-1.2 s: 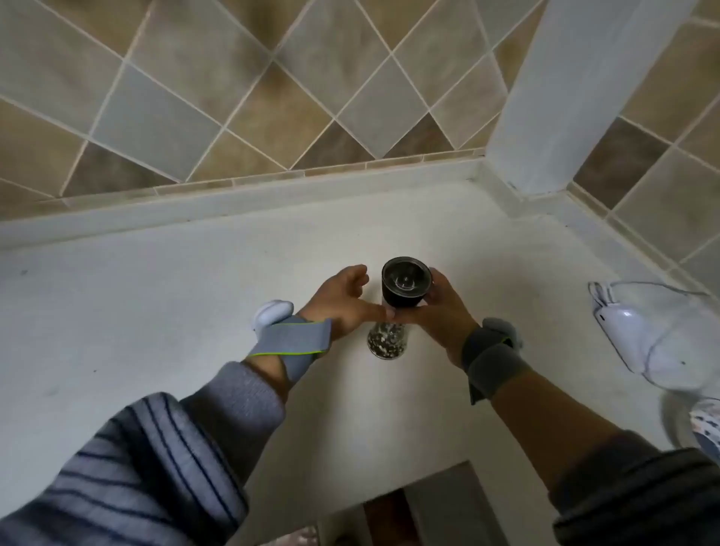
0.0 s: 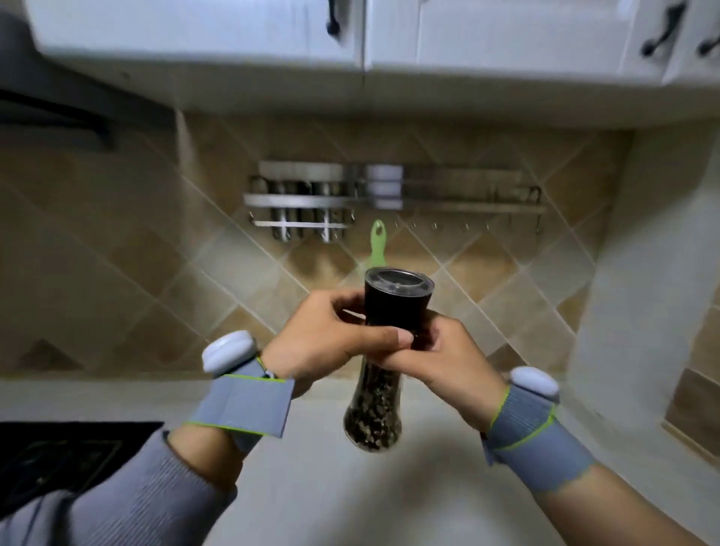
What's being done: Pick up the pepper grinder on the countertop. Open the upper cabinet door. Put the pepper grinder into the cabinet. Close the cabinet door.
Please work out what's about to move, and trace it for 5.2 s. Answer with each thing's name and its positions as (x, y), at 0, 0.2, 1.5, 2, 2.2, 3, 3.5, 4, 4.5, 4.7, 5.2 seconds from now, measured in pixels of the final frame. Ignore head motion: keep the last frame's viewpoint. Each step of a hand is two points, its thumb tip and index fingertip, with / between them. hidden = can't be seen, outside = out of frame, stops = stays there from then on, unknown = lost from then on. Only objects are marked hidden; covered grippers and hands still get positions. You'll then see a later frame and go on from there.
glass pepper grinder with black top: (386, 360) (366, 288) outside outside outside outside outside outside outside outside hidden
white paneled cabinet door: (202, 25) (202, 25) outside hidden hidden outside outside outside outside outside outside
left hand: (405, 341)/(400, 309) (398, 245)/(389, 227) outside outside outside outside outside outside outside outside outside
right hand: (373, 357)/(368, 316) (360, 276)/(352, 241) (398, 18)/(402, 34) outside outside outside outside (294, 7)/outside (301, 9)/outside outside outside

